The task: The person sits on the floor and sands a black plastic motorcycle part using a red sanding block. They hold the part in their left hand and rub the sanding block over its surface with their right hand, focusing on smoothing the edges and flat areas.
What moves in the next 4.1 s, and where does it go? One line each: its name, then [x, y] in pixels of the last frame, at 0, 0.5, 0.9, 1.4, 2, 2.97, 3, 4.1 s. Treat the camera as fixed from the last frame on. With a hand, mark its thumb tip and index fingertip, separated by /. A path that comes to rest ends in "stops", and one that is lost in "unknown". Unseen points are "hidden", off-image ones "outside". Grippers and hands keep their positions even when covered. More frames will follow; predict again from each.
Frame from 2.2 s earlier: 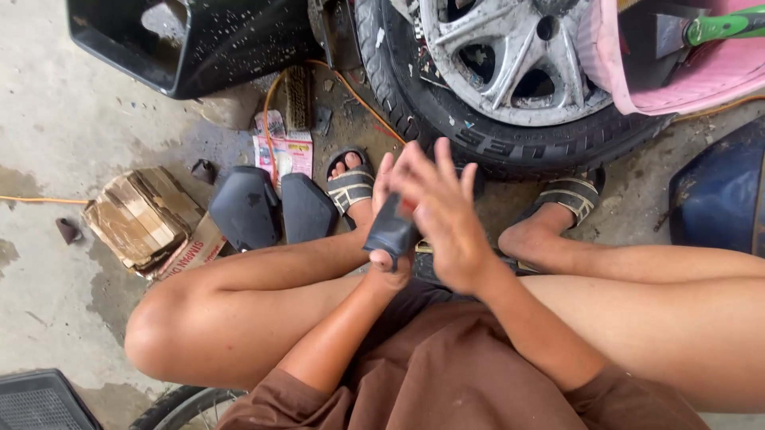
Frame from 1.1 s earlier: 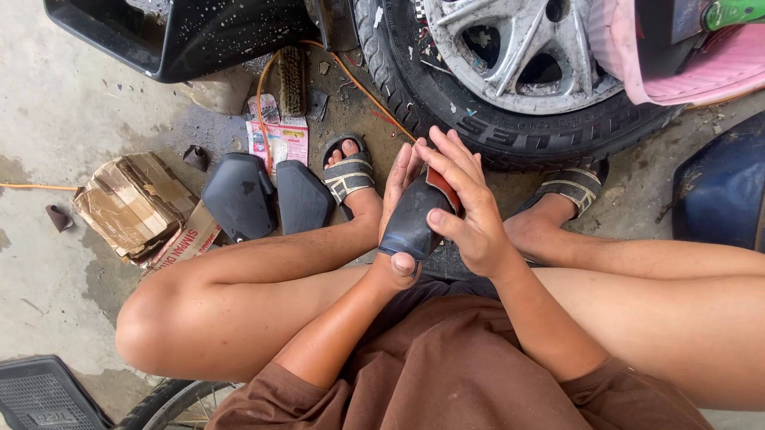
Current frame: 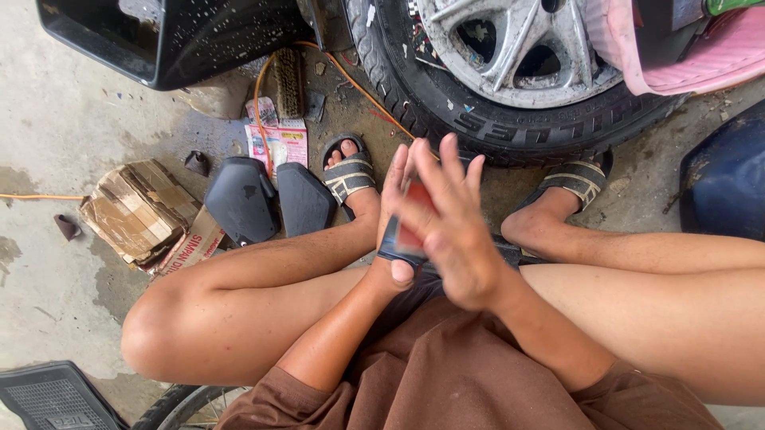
long black plastic motorcycle part: [404, 227] [425, 190] [413, 208] [412, 212] [387, 232] [397, 225] [401, 221] [396, 232]
red sanding block: [415, 215] [406, 250] [431, 190] [424, 196] hidden [397, 218] [401, 211] hidden
left hand: [389, 269]/[394, 170] [391, 259]/[400, 160] [386, 244]/[395, 152] [385, 244]/[392, 162] [444, 205]/[369, 163] [509, 194]/[404, 161] [511, 195]/[406, 158] [487, 280]/[455, 140]
right hand: [448, 205]/[410, 154] [424, 244]/[389, 196] [472, 245]/[405, 160] [435, 269]/[400, 166] [434, 293]/[369, 184] [447, 279]/[380, 181] [444, 289]/[374, 183] [462, 263]/[394, 159]

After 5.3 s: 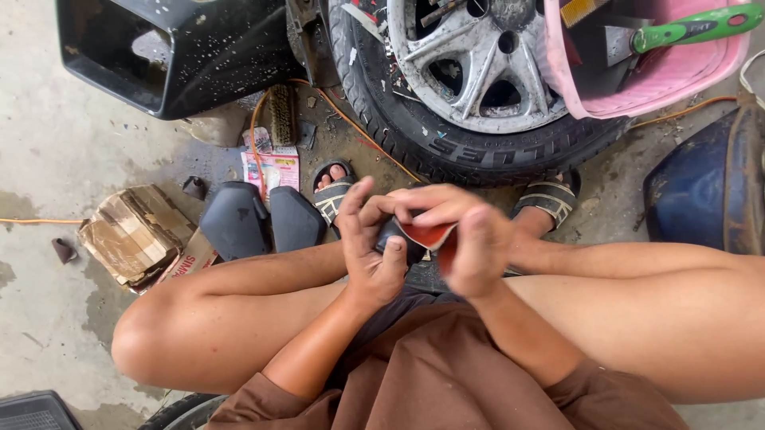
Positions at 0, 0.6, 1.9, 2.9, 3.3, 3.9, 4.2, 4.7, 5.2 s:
long black plastic motorcycle part: [403, 236] [401, 217] [385, 198] [370, 219] [383, 208] [372, 209] [376, 217] [390, 190] [390, 193]
red sanding block: [430, 234] [424, 202] [428, 146] [385, 195] [407, 172] [393, 184] [403, 189] [369, 218] [418, 166]
left hand: [400, 235]/[363, 180] [377, 211]/[379, 166] [392, 257]/[365, 179] [349, 208]/[369, 177] [340, 210]/[372, 179] [349, 204]/[354, 166] [359, 206]/[363, 170] [353, 205]/[359, 172] [350, 203]/[355, 170]
right hand: [486, 203]/[422, 223] [442, 195]/[441, 177] [428, 158]/[422, 134] [412, 226]/[384, 180] [422, 221]/[397, 163] [411, 210]/[385, 169] [402, 207]/[385, 170] [388, 283]/[362, 184] [417, 217]/[404, 147]

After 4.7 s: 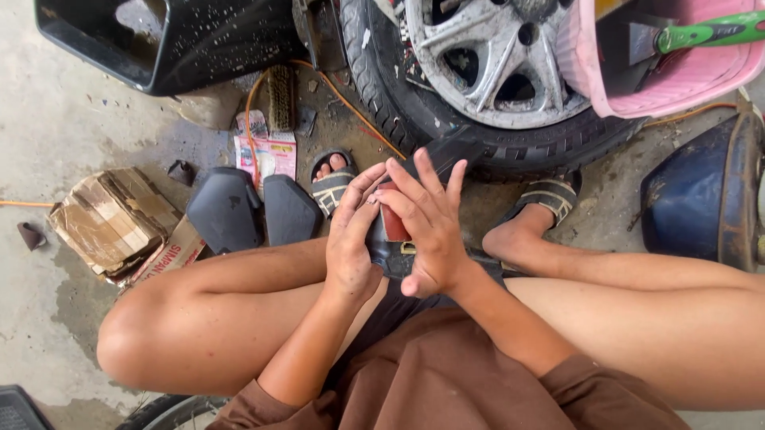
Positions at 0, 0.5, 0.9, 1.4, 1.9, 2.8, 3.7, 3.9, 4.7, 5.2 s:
long black plastic motorcycle part: [412, 185] [413, 189] [388, 215] [417, 184] [407, 194] [415, 192] [416, 177] [404, 187] [382, 201] [395, 186]
red sanding block: [394, 215] [446, 162] [404, 213] [459, 143] [425, 174] [444, 162] [392, 214] [439, 159] [384, 210] [443, 155]
left hand: [373, 200]/[379, 165] [372, 198]/[376, 162] [373, 200]/[369, 164] [374, 197]/[369, 159] [373, 194]/[371, 157] [376, 192]/[384, 164] [363, 192]/[372, 166] [360, 189]/[368, 161] [357, 188]/[363, 160] [357, 194]/[363, 161]
right hand: [416, 285]/[386, 178] [446, 216]/[429, 141] [425, 272]/[395, 171] [459, 184]/[435, 131] [443, 202]/[419, 140] [462, 188]/[446, 137] [414, 269]/[394, 165] [444, 203]/[434, 137] [406, 251]/[384, 164] [444, 180]/[429, 135]

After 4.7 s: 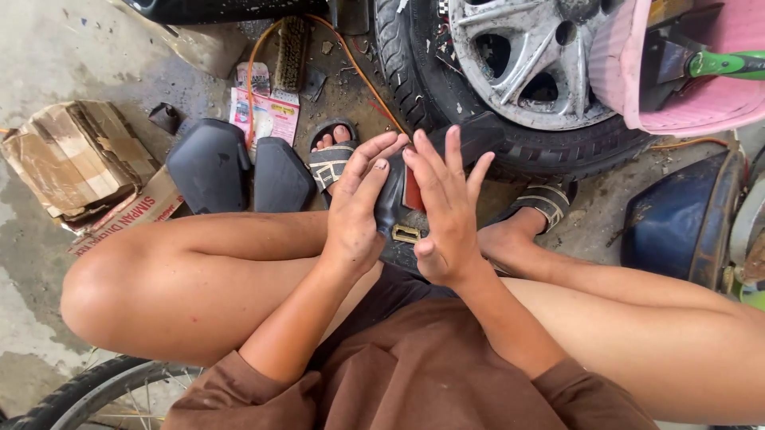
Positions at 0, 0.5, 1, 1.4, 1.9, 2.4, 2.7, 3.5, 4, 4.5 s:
long black plastic motorcycle part: [409, 179] [428, 165] [411, 180] [443, 150] [441, 164] [452, 145] [455, 152] [447, 164] [467, 145] [467, 165]
red sanding block: [415, 189] [479, 141] [450, 165] [424, 188] [475, 127] [467, 157] [450, 177] [498, 124] [479, 152] [520, 118]
left hand: [386, 161]/[394, 133] [387, 168]/[396, 133] [390, 169]/[399, 138] [386, 166]/[398, 133] [394, 167]/[400, 129] [387, 172]/[400, 136] [393, 176]/[406, 135] [389, 172]/[399, 136] [393, 170]/[401, 141] [414, 174]/[414, 136]
right hand: [438, 235]/[418, 140] [479, 167]/[465, 118] [452, 188]/[421, 150] [450, 196]/[402, 169] [495, 143]/[456, 122] [463, 189]/[419, 164] [468, 198]/[411, 176] [509, 137]/[465, 130] [466, 168]/[425, 149] [519, 126]/[489, 115]

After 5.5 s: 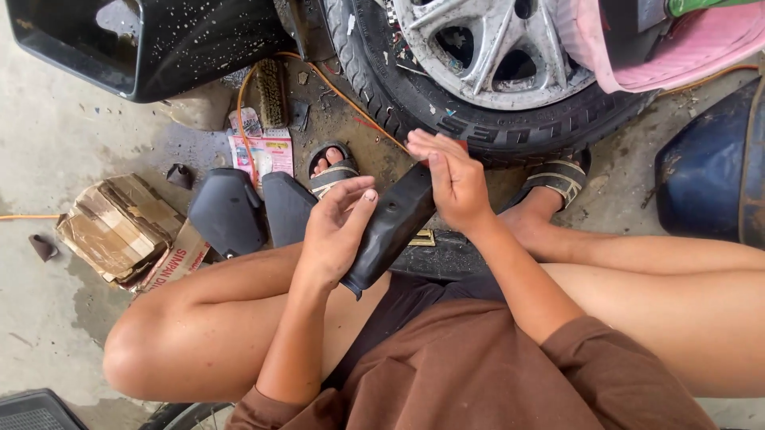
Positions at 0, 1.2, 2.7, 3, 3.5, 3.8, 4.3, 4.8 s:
long black plastic motorcycle part: [397, 217] [475, 151] [643, 132] [637, 134] [661, 125] [670, 123] [635, 134] [631, 128]
red sanding block: [454, 147] [537, 130] [718, 101] [714, 103] [641, 141] [635, 147] [703, 101] [707, 119]
left hand: [369, 195]/[367, 175] [442, 199]/[441, 155] [584, 178]/[614, 110] [585, 181]/[614, 112] [586, 177]/[615, 114] [581, 179]/[618, 111] [587, 179]/[620, 115] [590, 174]/[609, 118]
right hand: [435, 151]/[407, 148] [558, 124]/[523, 102] [706, 120]/[710, 92] [687, 127]/[701, 93] [598, 163]/[594, 133] [597, 168]/[588, 146] [668, 133]/[675, 101] [654, 149]/[650, 116]

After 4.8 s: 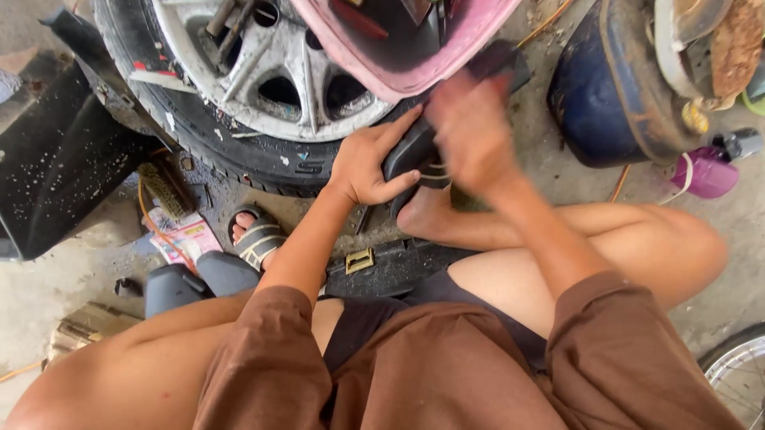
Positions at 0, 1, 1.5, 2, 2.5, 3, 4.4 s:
long black plastic motorcycle part: [435, 117] [444, 118] [458, 94] [439, 119] [444, 116] [455, 91] [430, 119]
red sanding block: [480, 91] [487, 60] [485, 114] [492, 59] [499, 54] [472, 103] [489, 63]
right hand: [448, 136]/[435, 105] [466, 98]/[466, 62] [447, 125]/[444, 88] [479, 100]/[478, 62] [476, 98]/[470, 63] [448, 139]/[439, 110] [443, 148]/[432, 98]

